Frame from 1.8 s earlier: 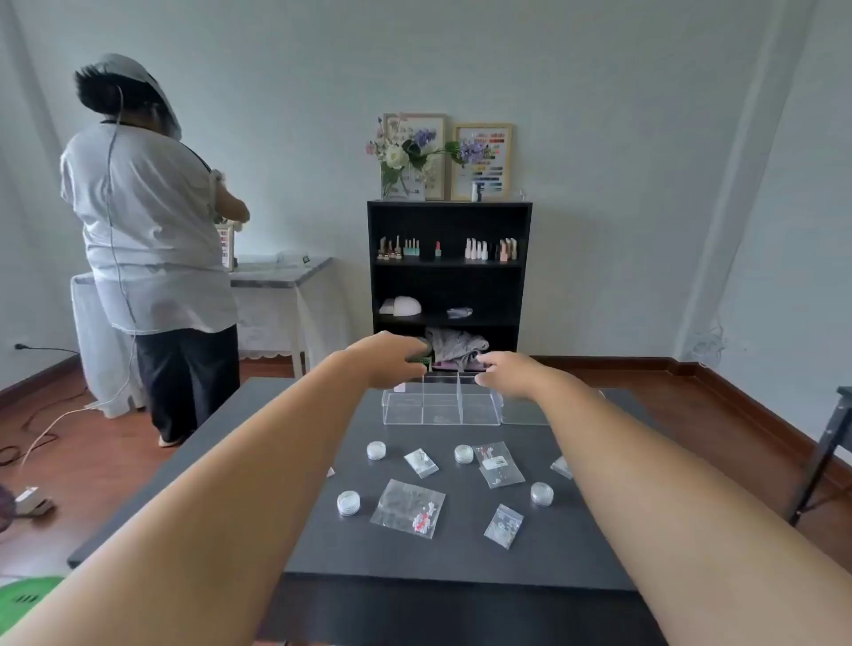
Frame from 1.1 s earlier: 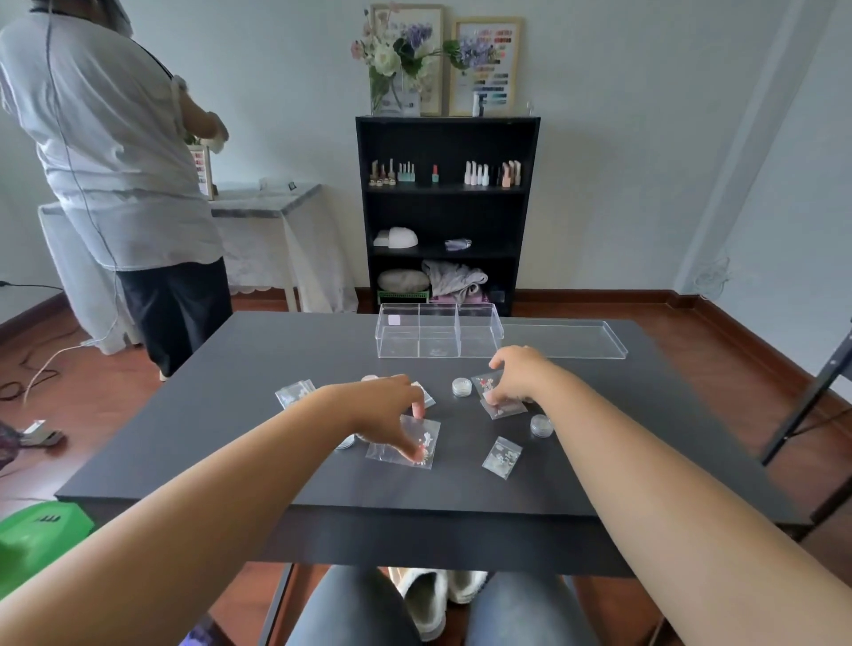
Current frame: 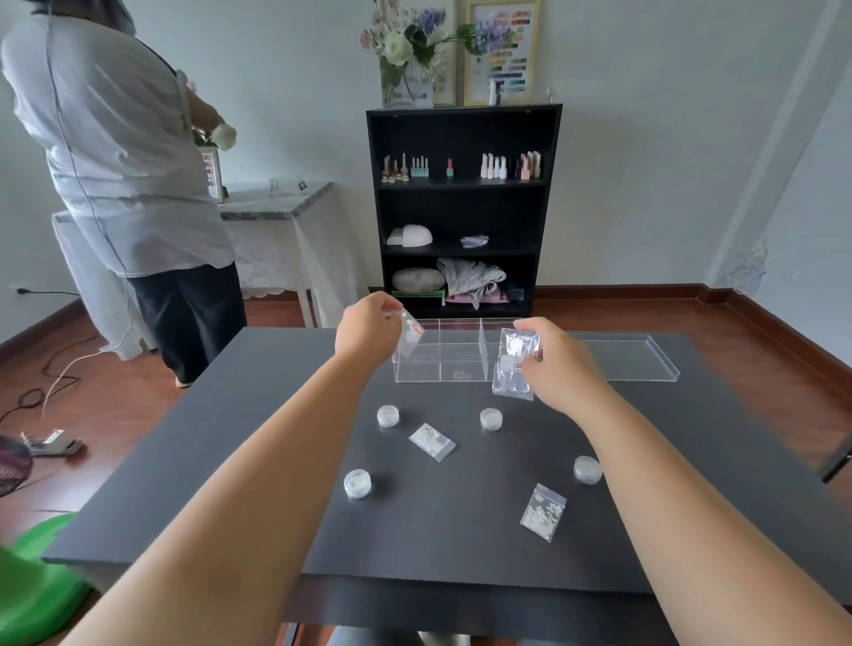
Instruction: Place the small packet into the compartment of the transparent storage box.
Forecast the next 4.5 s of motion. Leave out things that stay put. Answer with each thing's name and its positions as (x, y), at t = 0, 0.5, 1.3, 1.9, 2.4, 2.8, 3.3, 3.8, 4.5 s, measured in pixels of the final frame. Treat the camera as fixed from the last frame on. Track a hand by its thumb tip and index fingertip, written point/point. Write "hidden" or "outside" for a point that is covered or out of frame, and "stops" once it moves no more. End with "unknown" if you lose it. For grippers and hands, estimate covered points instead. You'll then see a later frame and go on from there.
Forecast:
clear packet with red and white charms: (407, 333) (423, 347) (419, 357) hidden hidden hidden hidden hidden hidden
clear packet with white label: (515, 364) (501, 349) (451, 312) (415, 344) (420, 361) (420, 361) (420, 361) (420, 361) hidden
clear packet with pale contents: (309, 469) (309, 469) (309, 469) (309, 469) (309, 469) (300, 420) (314, 397) (407, 320) (424, 358)
left hand: (386, 316)/(402, 309) (403, 329)/(422, 325) (398, 336)/(402, 324) (394, 351)/(394, 337) (389, 347)/(385, 324) (322, 449)/(323, 388) (340, 409)/(334, 381) (410, 332)/(401, 304) (416, 338)/(423, 332)
right hand: (536, 356)/(516, 320) (525, 338)/(510, 310) (477, 304)/(458, 279) (429, 334)/(415, 324) (428, 325)/(432, 340) (495, 333)/(496, 316) (495, 333)/(484, 327) stops

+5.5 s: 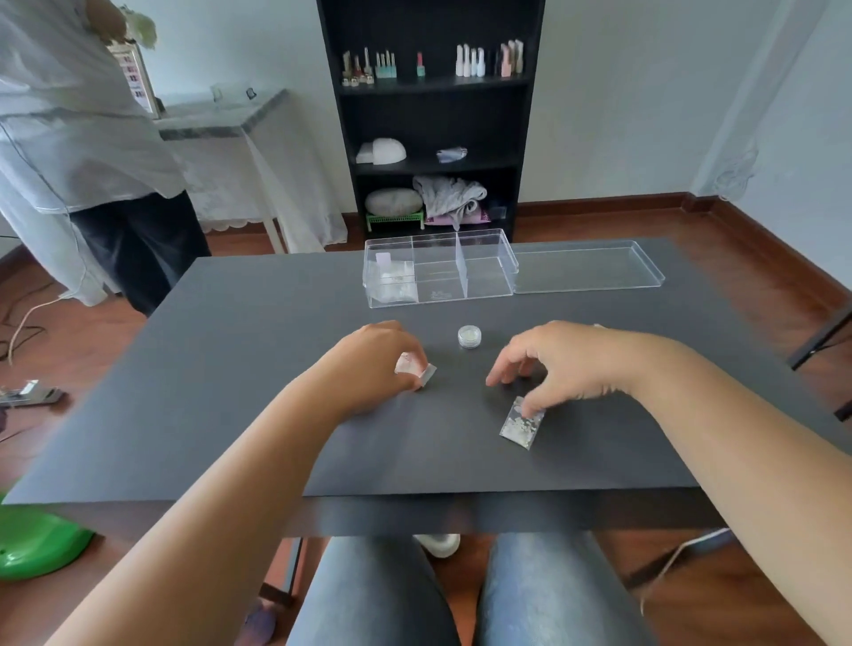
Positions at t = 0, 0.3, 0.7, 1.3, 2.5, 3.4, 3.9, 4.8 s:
small packet of cream decorations: (415, 369) (415, 368) (427, 303) (440, 265) (446, 288) stops
small packet of silver decorations: (522, 422) (513, 421) (494, 403) (488, 253) (449, 279) (449, 279) (449, 279) hidden
small whitish packet: hidden (600, 339) (600, 339) hidden hidden (595, 343) (529, 273) (445, 279)
left hand: (418, 379)/(428, 369) (423, 377)/(431, 364) (423, 291)/(427, 287) (428, 243)/(440, 246) (425, 269)/(427, 258) (433, 290)/(439, 269) (431, 291)/(438, 267) (424, 286)/(418, 253)
right hand: (517, 412)/(486, 386) (511, 432)/(492, 413) (494, 411)/(485, 398) (499, 245)/(486, 238) (480, 240)/(458, 240) (602, 352)/(580, 341) (514, 281)/(516, 266) (449, 247)/(437, 250)

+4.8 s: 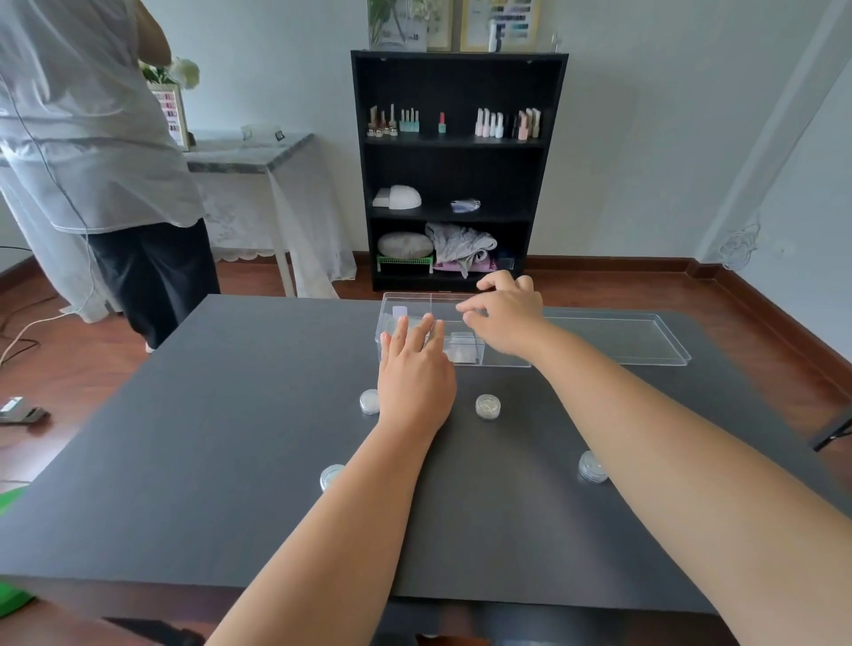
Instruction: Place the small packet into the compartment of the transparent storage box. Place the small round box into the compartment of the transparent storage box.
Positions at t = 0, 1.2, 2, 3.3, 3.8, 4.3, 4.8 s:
small round clear box: (487, 406) (497, 322) (494, 340) (487, 353) stops
small round clear box: (592, 466) (559, 342) (529, 322) (510, 330) (509, 347) stops
left hand: (440, 348)/(436, 312) (503, 330)/(506, 318) (508, 353)/(504, 334) (476, 314)/(469, 294) (476, 314)/(469, 297) (474, 310)/(470, 293) (362, 408)/(373, 384)
right hand: (467, 307)/(454, 308) (553, 358)/(545, 331) (522, 329)/(528, 319) (508, 335)/(507, 332) (507, 334)/(494, 332) (508, 310)/(488, 311) (412, 387)/(391, 375)

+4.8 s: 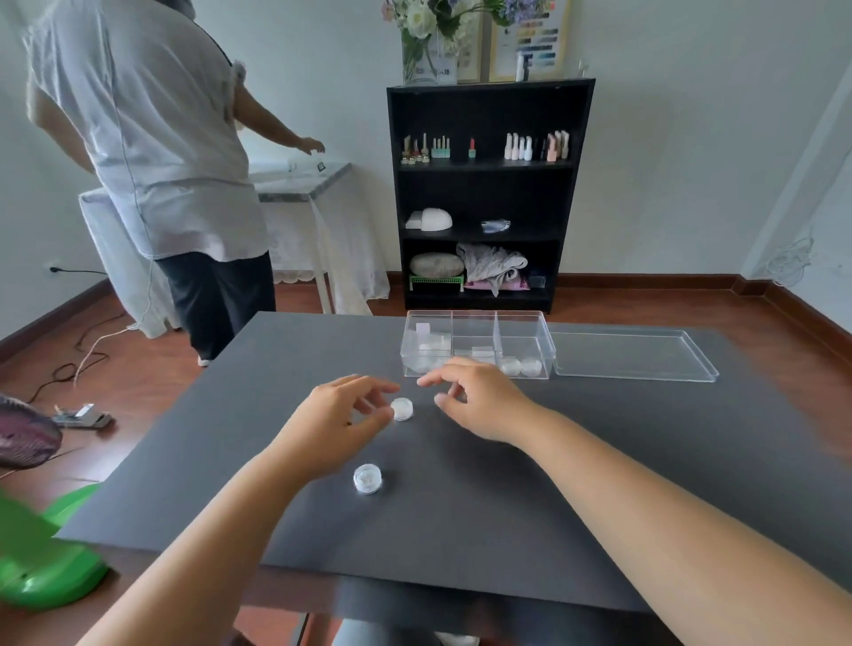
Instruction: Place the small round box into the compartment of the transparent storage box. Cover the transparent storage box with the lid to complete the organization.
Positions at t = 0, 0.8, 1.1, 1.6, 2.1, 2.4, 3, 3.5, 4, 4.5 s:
small round clear box: (367, 478) (396, 431) (464, 344) (510, 327) (508, 351) stops
small round clear box: (401, 409) (443, 384) (529, 325) (539, 326) (540, 334) (538, 334) (526, 347) stops
left hand: (391, 413)/(402, 392) (409, 444)/(418, 423) (469, 357)/(484, 333) (516, 330)/(516, 317) (511, 349)/(518, 344) (512, 329)/(517, 335) (491, 335)/(482, 311) (490, 334)/(484, 317) (533, 314)/(521, 283) (564, 365)/(571, 365)
right hand: (438, 396)/(419, 385) (440, 396)/(436, 383) (519, 327)/(516, 322) (521, 332)/(525, 326) (532, 336)/(535, 338) (531, 336)/(537, 339) (525, 346)/(524, 348) (536, 341)/(520, 351) (665, 315)/(644, 310) (721, 372)/(713, 355)

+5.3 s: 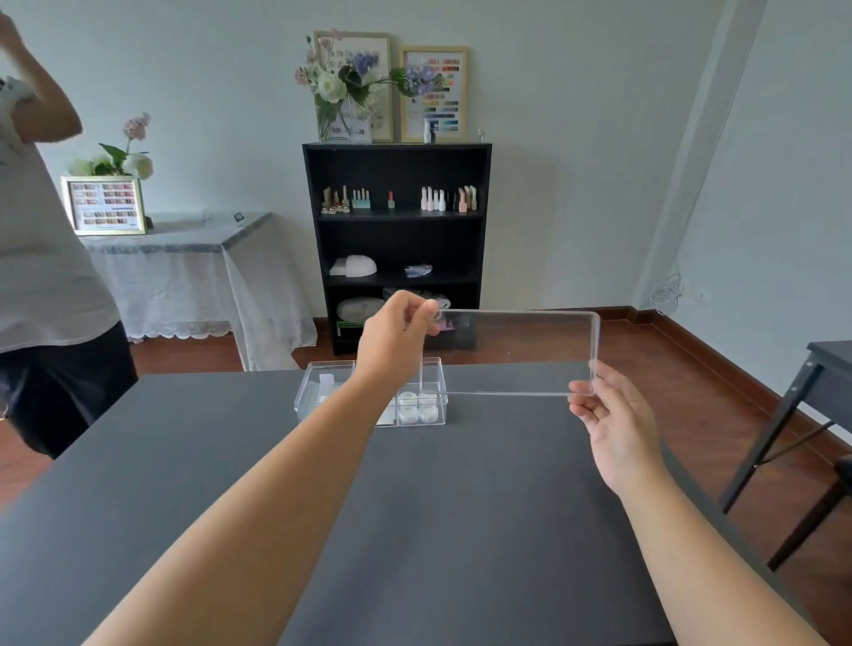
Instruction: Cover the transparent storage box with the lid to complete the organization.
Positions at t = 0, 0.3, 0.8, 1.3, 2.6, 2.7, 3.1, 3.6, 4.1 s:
transparent rectangular lid: (509, 353) (439, 348) (365, 372) (363, 375) (353, 366) stops
left hand: (430, 300)/(431, 313) (364, 305)/(350, 311) (324, 371)/(290, 341) (323, 378)/(299, 352) (338, 381)/(286, 339) (355, 386)/(325, 339) (353, 399)/(357, 370) (354, 392)/(359, 364) (357, 386)/(361, 356)
right hand: (591, 382)/(588, 366) (517, 364)/(522, 353) (440, 377)/(444, 372) (442, 389)/(446, 375) (432, 402)/(448, 363) (415, 407)/(422, 365) (411, 419)/(402, 380) (416, 412)/(402, 370) (415, 405)/(402, 365)

